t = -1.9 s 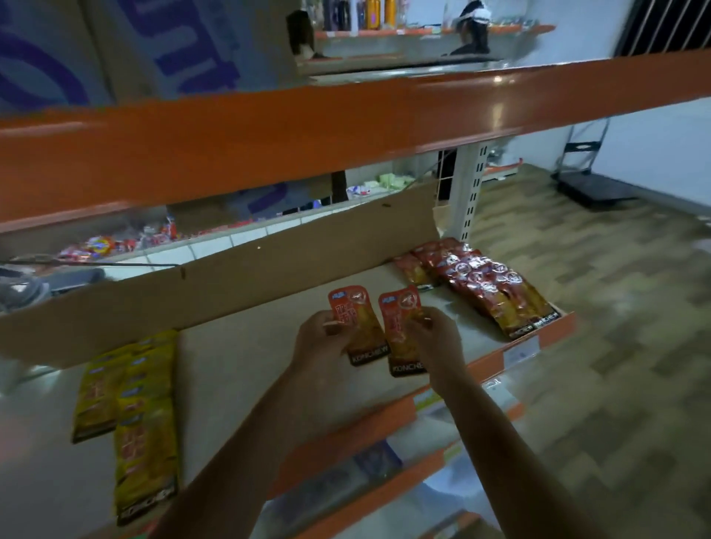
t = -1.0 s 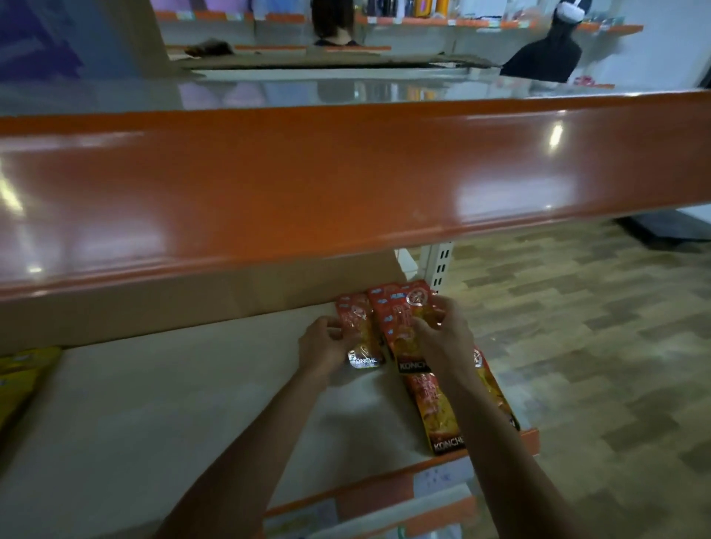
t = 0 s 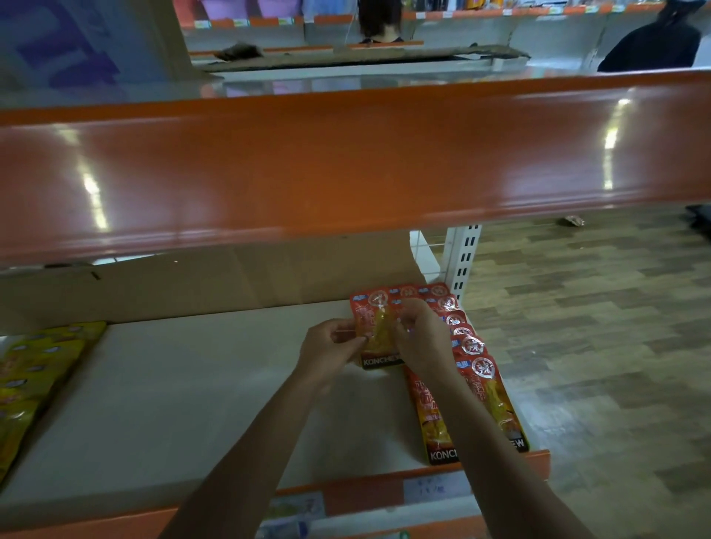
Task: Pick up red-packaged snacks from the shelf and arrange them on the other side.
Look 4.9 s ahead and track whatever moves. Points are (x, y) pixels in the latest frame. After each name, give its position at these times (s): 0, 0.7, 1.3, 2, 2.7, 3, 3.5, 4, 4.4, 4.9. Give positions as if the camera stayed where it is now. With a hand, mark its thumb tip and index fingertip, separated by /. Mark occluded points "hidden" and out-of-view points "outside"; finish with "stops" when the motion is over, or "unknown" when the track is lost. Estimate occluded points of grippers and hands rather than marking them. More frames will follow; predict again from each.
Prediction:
red Konchew snack packet: (372, 318) (369, 300) stops
red Konchew snack packet: (378, 328) (376, 342) (372, 322) stops
left hand: (364, 337)/(359, 325) (367, 345)/(356, 335) (305, 362)/(296, 343) outside outside outside outside outside outside outside
right hand: (395, 317)/(395, 309) (398, 327)/(398, 317) (321, 362)/(317, 339) outside outside outside outside outside outside outside

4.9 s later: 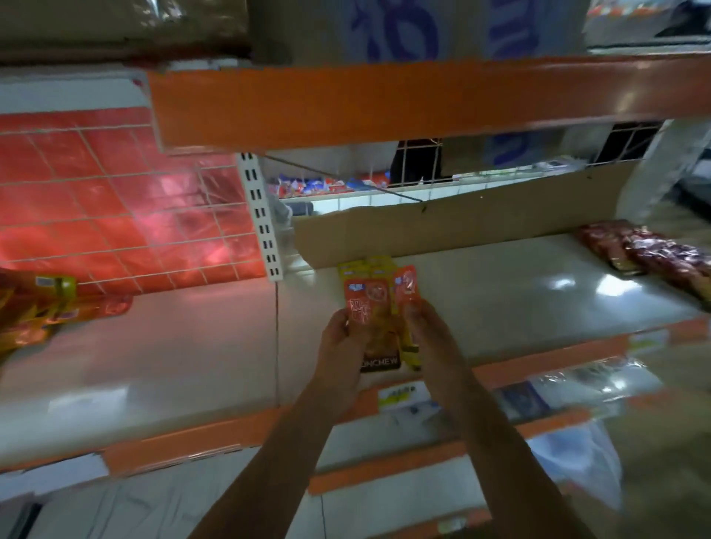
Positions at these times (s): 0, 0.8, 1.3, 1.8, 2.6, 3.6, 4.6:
red Konchew snack packet: (373, 323) (572, 279) (618, 270) (631, 270) (636, 269) (645, 242) hidden
red Konchew snack packet: (408, 311) (613, 277) (668, 250) (692, 232) (697, 234) (687, 266) (706, 273)
left hand: (378, 324)/(376, 310) (579, 266)/(576, 268) (607, 261)/(608, 259) (623, 259)/(610, 257) (629, 253)/(609, 251) (643, 275)/(633, 273) (535, 313)/(522, 300)
right hand: (404, 305)/(391, 300) (619, 269)/(619, 261) (677, 244)/(676, 239) (696, 227)/(689, 220) (690, 229)/(682, 223) (683, 243)/(670, 236) (550, 300)/(531, 286)

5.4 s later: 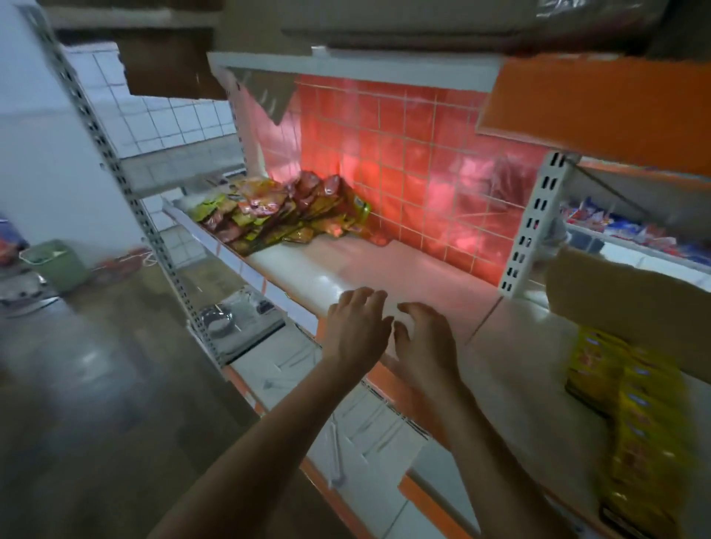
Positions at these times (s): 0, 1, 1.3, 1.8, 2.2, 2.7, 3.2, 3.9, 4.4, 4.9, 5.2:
yellow Konchew snack packet: hidden (351, 226) (346, 229) (367, 233) (424, 274) (528, 372) (548, 394) (567, 365) (567, 362) (572, 383) (581, 387)
red Konchew snack packet: (373, 236) hidden hidden (374, 220) (442, 268) (624, 430) (663, 464) (695, 432) outside outside outside
left hand: (390, 315)/(382, 290) (325, 242)/(328, 232) (336, 236)/(339, 228) (365, 215)/(370, 222) (424, 272)/(434, 265) (521, 372)/(536, 365) (529, 396)/(548, 359) (566, 376)/(574, 346) (564, 349)/(569, 340) (570, 378)/(585, 365) (585, 376)/(596, 363)
right hand: (394, 317)/(397, 298) (357, 243)/(364, 229) (356, 227)/(363, 224) (399, 227)/(394, 235) (456, 275)/(451, 290) (626, 437)/(616, 444) (648, 468)/(638, 466) (688, 445)/(678, 432) outside outside outside

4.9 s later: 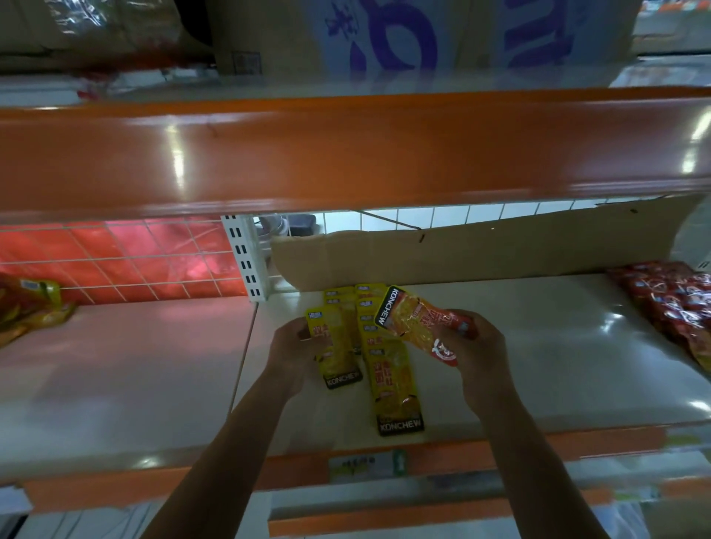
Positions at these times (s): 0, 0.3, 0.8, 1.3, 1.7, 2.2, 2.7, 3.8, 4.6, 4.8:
yellow Konchew snack packet: (333, 347) (341, 344) stops
red Konchew snack packet: (423, 326) (428, 324) (421, 327) (424, 326) (465, 337) (628, 340) outside outside hidden hidden
left hand: (328, 346)/(332, 329) (337, 336)/(338, 321) (336, 338)/(331, 339) (342, 309)/(337, 298) (459, 330)/(457, 330) (606, 340)/(600, 338) outside/(705, 357) (626, 333)/(617, 335) (157, 497)/(131, 463) (49, 498)/(7, 466)
right hand: (433, 329)/(440, 315) (437, 324)/(442, 312) (434, 321)/(435, 315) (438, 316)/(440, 313) (469, 309)/(469, 311) (641, 305)/(631, 297) outside (647, 340)/(630, 323) (184, 485)/(179, 456) (80, 481)/(79, 449)

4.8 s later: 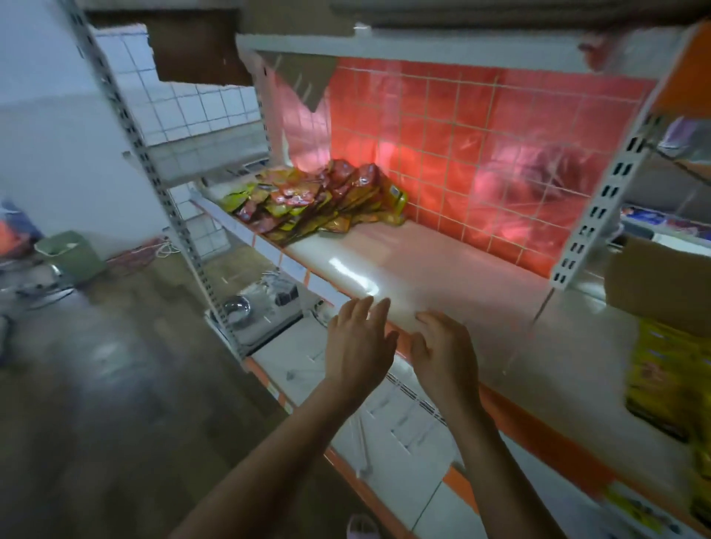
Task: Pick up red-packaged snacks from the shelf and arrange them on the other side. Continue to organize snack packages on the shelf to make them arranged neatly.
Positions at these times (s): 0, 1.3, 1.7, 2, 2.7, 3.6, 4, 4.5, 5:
red Konchew snack packet: hidden (289, 194) (298, 198) (307, 199) (331, 188) (578, 381) outside outside outside
red Konchew snack packet: hidden (285, 166) (294, 170) (306, 173) (330, 166) (669, 419) outside hidden hidden
left hand: (397, 327)/(385, 293) (284, 184)/(299, 179) (293, 189)/(304, 190) (302, 204)/(317, 188) (332, 174)/(339, 186) (573, 358)/(589, 372) outside outside outside
right hand: (414, 330)/(417, 311) (288, 189)/(309, 182) (305, 195)/(322, 181) (318, 196)/(334, 185) (355, 193)/(352, 189) (677, 427)/(662, 457) outside unknown

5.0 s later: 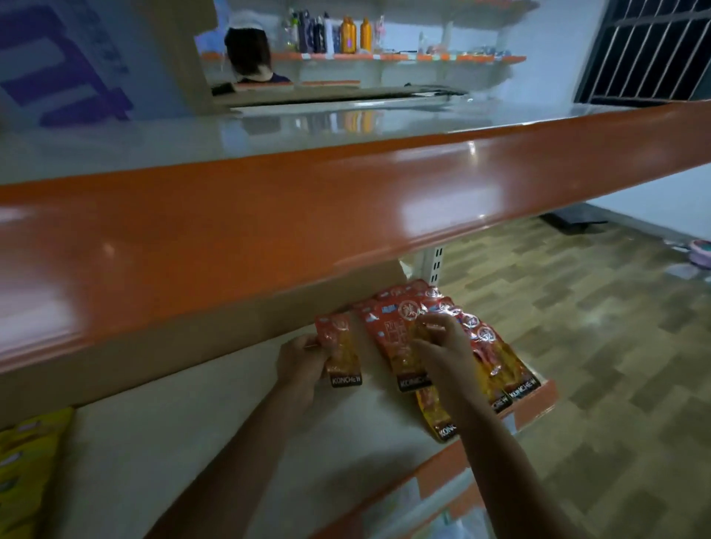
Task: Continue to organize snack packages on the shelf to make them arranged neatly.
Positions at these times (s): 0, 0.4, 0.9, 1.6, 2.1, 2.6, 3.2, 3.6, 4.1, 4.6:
red Konchew snack packet: (340, 350) (350, 338) (348, 336) (362, 328) hidden hidden hidden hidden hidden hidden
red Konchew snack packet: (404, 345) (430, 318) (429, 316) (355, 333) (367, 339) (369, 339) (361, 346) hidden hidden hidden
left hand: (339, 343)/(332, 342) (347, 331)/(336, 333) (342, 326)/(330, 326) (337, 339)/(335, 335) (351, 338)/(337, 341) (345, 337)/(338, 350) (232, 409)/(210, 388) outside unknown
right hand: (410, 344)/(415, 319) (427, 315)/(430, 297) (422, 312)/(425, 294) (392, 312)/(388, 303) (399, 319)/(392, 303) (403, 321)/(396, 307) (256, 397)/(243, 375) outside outside unknown

